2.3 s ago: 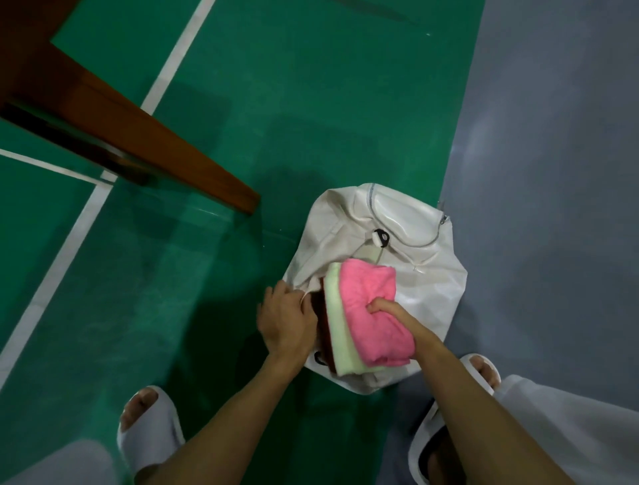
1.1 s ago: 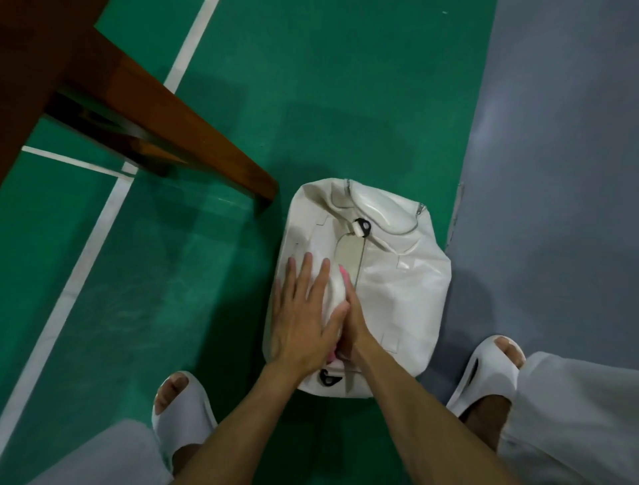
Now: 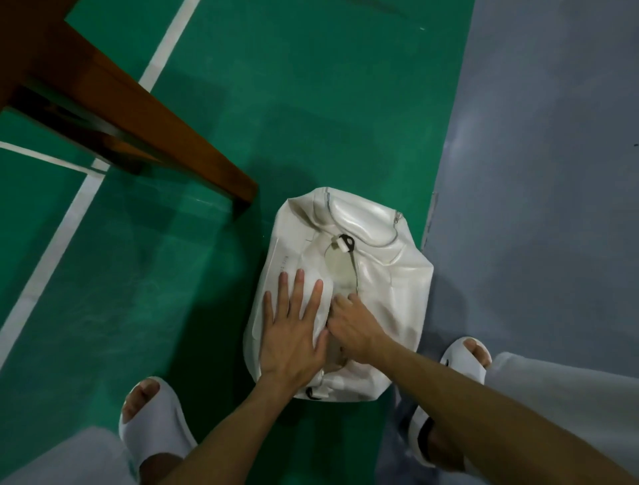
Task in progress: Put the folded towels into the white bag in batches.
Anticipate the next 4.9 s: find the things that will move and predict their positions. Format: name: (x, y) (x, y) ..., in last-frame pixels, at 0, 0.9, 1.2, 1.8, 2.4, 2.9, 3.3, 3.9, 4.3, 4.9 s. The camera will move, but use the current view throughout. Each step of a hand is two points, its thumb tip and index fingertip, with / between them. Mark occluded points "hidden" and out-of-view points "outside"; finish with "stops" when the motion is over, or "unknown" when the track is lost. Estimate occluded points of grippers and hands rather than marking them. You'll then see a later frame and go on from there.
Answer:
white duffel bag: (341, 292) (339, 310) (339, 310) (339, 310) (339, 310) (339, 310) (339, 310) (339, 310) (337, 296) (343, 299)
towel stack with pale green top: hidden hidden hidden hidden hidden hidden (361, 305) (376, 333) (362, 320) (352, 330)
left hand: (326, 327)/(314, 281) (316, 324)/(284, 273) (194, 364)/(109, 284) unknown
right hand: (330, 344)/(328, 319) (345, 326)/(375, 287) (299, 337)/(361, 272) unknown

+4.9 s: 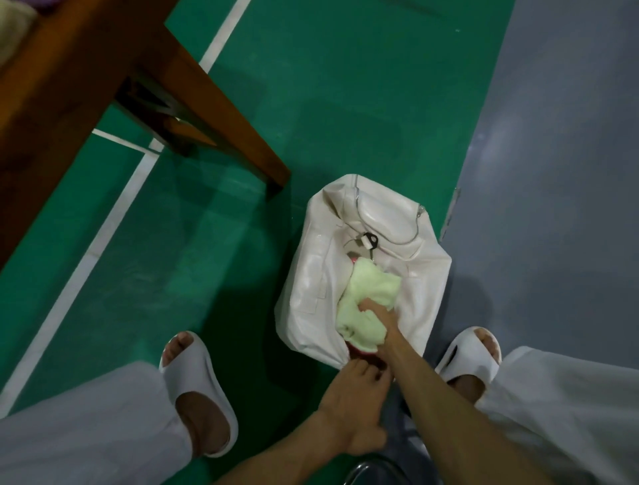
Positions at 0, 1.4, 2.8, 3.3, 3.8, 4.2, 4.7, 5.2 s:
white duffel bag: (361, 272) (367, 269) (350, 269) (343, 269) (336, 269) stops
towel stack with pale green top: (367, 305) (372, 300) (354, 321) (351, 318) (347, 315) stops
left hand: (379, 426)/(384, 379) (387, 338)/(372, 289) (385, 283)/(372, 264) unknown
right hand: (360, 295)/(357, 305) (408, 188)/(423, 201) (371, 209)/(379, 203) unknown

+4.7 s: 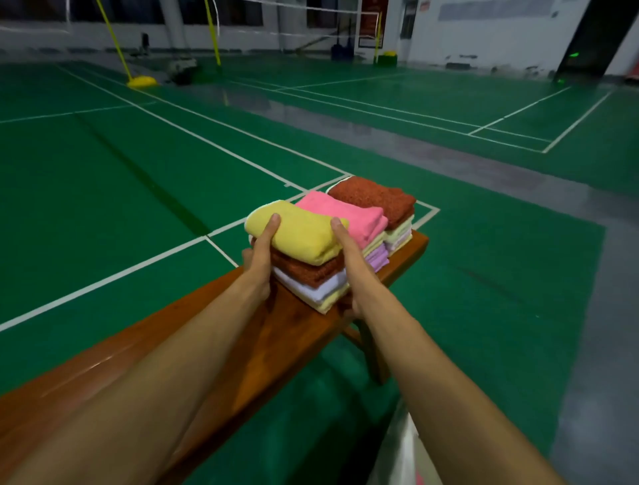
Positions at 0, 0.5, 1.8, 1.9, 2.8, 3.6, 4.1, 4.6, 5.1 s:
white duffel bag: (404, 460) (404, 460) (404, 460) (404, 460) outside outside (445, 479) (450, 471) (443, 478)
towel stack with yellow top: (302, 252) (308, 279) outside outside (457, 482) (433, 476) outside (426, 455) (427, 472)
left hand: (278, 218)/(271, 240) (295, 252)/(273, 266) (485, 473)/(457, 468) (476, 467)/(459, 471) (433, 426)/(427, 427) (392, 435)/(384, 419) (417, 415)/(410, 416) (429, 415)/(425, 410) (426, 477)/(427, 420)
right hand: (334, 213)/(338, 245) (337, 269)/(328, 286) (490, 457)/(467, 472) (470, 476)/(456, 474) (444, 447)/(440, 448) (423, 437)/(428, 447) (425, 438)/(429, 448) (426, 422)/(425, 420) (431, 426)/(430, 426)

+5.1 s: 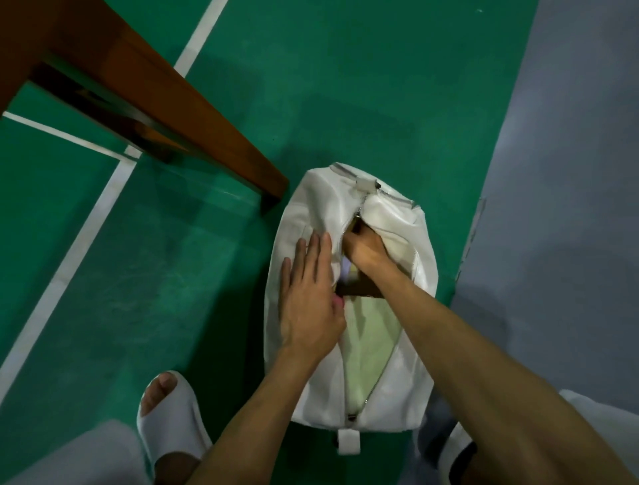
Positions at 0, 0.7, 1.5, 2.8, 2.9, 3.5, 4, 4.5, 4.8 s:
pink, yellow and purple towel stack: outside outside outside outside outside outside (144, 67) (343, 261) (349, 307)
left hand: (335, 298)/(323, 235) (374, 296)/(338, 239) (373, 304)/(337, 236) unknown
right hand: (339, 230)/(341, 227) (358, 219)/(359, 219) (353, 275)/(382, 224) unknown

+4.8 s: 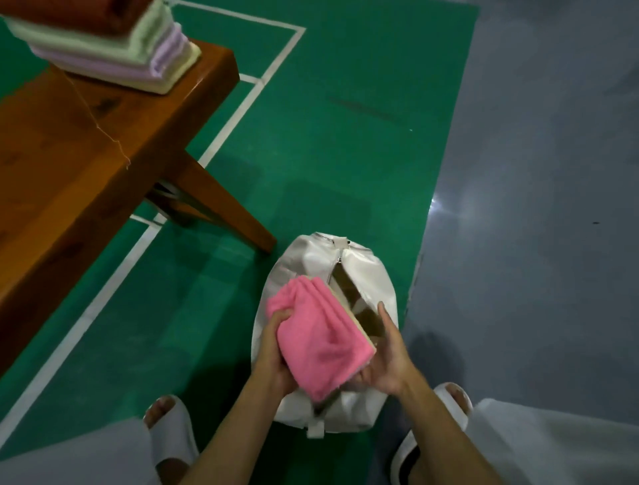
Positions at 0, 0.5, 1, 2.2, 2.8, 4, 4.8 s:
pink, yellow and purple towel stack: (319, 335) (362, 326) (359, 327) (342, 305) (341, 304) (332, 295) (340, 309)
left hand: (298, 311)/(320, 312) (344, 301)/(360, 301) (356, 340)/(329, 312) (360, 344)/(344, 305) (360, 342)/(349, 313) (370, 356)/(349, 329) (362, 385)/(362, 346)
right hand: (378, 303)/(342, 326) (353, 282)/(343, 297) (340, 298)/(347, 302) (335, 276)/(336, 278) (354, 268)/(354, 271) (331, 278)/(335, 265) unknown

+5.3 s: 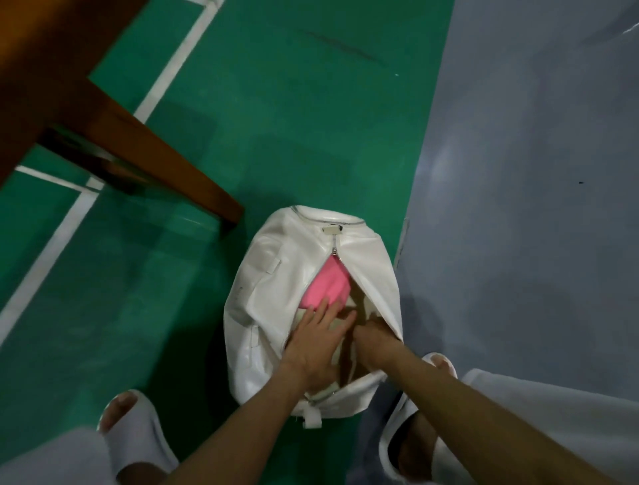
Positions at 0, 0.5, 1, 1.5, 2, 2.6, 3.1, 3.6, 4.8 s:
white duffel bag: (313, 312) (297, 368) (297, 368) (297, 368) (297, 368) (297, 368) (297, 368) (307, 316) (316, 302)
towel stack with rust-red top: hidden outside outside outside outside (106, 138) (293, 312) (316, 338) (368, 321)
left hand: (346, 361)/(355, 308) (327, 350)/(282, 288) outside outside outside outside (291, 299)/(298, 291) (316, 325)/(322, 309) (370, 297)/(368, 304)
right hand: (350, 348)/(355, 334) (322, 326)/(348, 297) (158, 83)/(280, 106) outside outside (139, 164)/(206, 130) (305, 335)/(334, 300) (360, 301)/(361, 299) (414, 347)/(418, 344)

